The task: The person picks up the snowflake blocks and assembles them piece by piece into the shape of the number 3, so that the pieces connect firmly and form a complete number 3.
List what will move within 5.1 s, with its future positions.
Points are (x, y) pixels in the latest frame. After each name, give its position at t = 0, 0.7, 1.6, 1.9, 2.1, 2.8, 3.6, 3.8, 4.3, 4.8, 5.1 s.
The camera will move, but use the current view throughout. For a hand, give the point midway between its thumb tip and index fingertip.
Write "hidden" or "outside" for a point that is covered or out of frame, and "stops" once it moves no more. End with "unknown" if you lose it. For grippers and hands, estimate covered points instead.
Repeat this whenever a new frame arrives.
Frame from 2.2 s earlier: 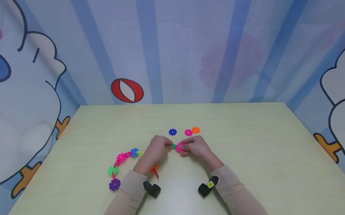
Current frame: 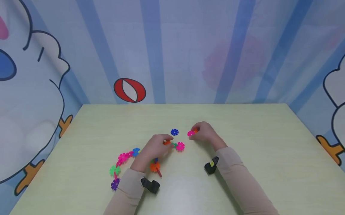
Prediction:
multicolored snowflake block chain: (141, 153) (142, 153) (142, 153) (142, 154) (141, 154) (141, 154) (137, 156) (136, 159) stops
pink snowflake block: (181, 146) (180, 146) (180, 145) (180, 146) (180, 146) (179, 145) (175, 143) stops
pink snowflake block: (191, 133) (189, 147) (186, 148) (185, 148) (185, 148) (184, 148) (180, 146) stops
orange snowflake block: (196, 130) (196, 130) (196, 130) (196, 130) (196, 130) (196, 130) (198, 129) (197, 131) (189, 145) (186, 147) (185, 148)
right hand: (189, 132) (188, 143) (185, 147) (184, 148) (183, 147) (185, 143) (195, 128) (196, 131) (189, 140) (186, 142) (184, 142)

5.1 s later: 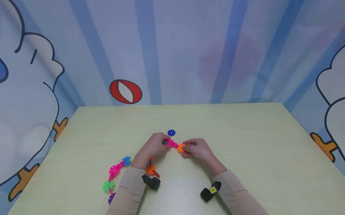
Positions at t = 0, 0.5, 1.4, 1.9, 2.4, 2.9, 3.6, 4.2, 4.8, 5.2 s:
multicolored snowflake block chain: (133, 161) (133, 162) (130, 162) (129, 162) (128, 160) (150, 165) (158, 174) (159, 176) stops
pink snowflake block: (170, 143) (170, 143) (167, 142) (166, 141) (167, 139) (164, 137) (160, 140) (163, 141) hidden hidden
pink snowflake block: (175, 145) (175, 145) (172, 145) (171, 144) (171, 141) (169, 136) (165, 138) stops
orange snowflake block: (182, 148) (180, 148) (177, 147) (176, 146) (177, 142) (174, 138) (170, 137) stops
dark blue snowflake block: (171, 133) (171, 133) (171, 133) (171, 132) (175, 133) (185, 136) (189, 139) (182, 138) (176, 138) (176, 138)
left hand: (170, 140) (170, 140) (167, 140) (166, 139) (166, 138) (163, 137) (161, 141) (164, 138) (168, 137) (169, 138)
right hand: (181, 143) (180, 143) (179, 137) (172, 129) (175, 132) (184, 135) (186, 137) (181, 135) (176, 136) (176, 137)

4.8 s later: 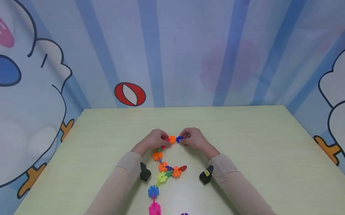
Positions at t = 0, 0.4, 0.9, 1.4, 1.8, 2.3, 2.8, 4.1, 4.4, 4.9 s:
multicolored snowflake block chain: (162, 177) (162, 177) (161, 178) (161, 178) (161, 178) (161, 177) (161, 178) (175, 147) (181, 144) (183, 144)
pink snowflake block: hidden hidden hidden hidden (163, 145) (163, 145) (167, 144) (208, 151) (212, 158) (212, 159)
pink snowflake block: (168, 140) (168, 140) (168, 140) (169, 140) (168, 142) (168, 141) (173, 142) hidden hidden (213, 165)
orange snowflake block: (172, 140) (173, 140) (173, 140) (173, 140) (173, 140) (172, 140) (178, 141) (213, 162) (213, 172) (213, 173)
dark blue snowflake block: (179, 139) (179, 139) (178, 140) (179, 140) (178, 139) (177, 138) hidden (210, 169) (208, 176) (207, 176)
left hand: (170, 139) (172, 140) (172, 142) (172, 138) (158, 144) (149, 190) (154, 198) (158, 140) (166, 132) (161, 128)
right hand: (179, 137) (178, 139) (177, 139) (177, 139) (174, 136) (169, 138) (174, 139) (208, 153) (210, 162) (212, 156)

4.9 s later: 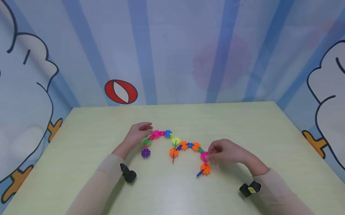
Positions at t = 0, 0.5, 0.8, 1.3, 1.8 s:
multicolored snowflake block chain: (176, 142) (176, 141) (176, 141) (177, 142) (186, 146)
pink snowflake block: (205, 156) (205, 156) (205, 157) (206, 162) (201, 180)
pink snowflake block: (205, 162) (205, 163) (205, 163) (205, 168) (195, 185)
orange snowflake block: (205, 170) (206, 170) (205, 169) (203, 175) (190, 190)
dark blue snowflake block: (200, 173) (200, 173) (200, 173) (196, 178) (182, 189)
left hand: (154, 126) (142, 143) (145, 150) (146, 147) (155, 139)
right hand: (205, 153) (199, 143) (196, 142) (197, 146) (199, 159)

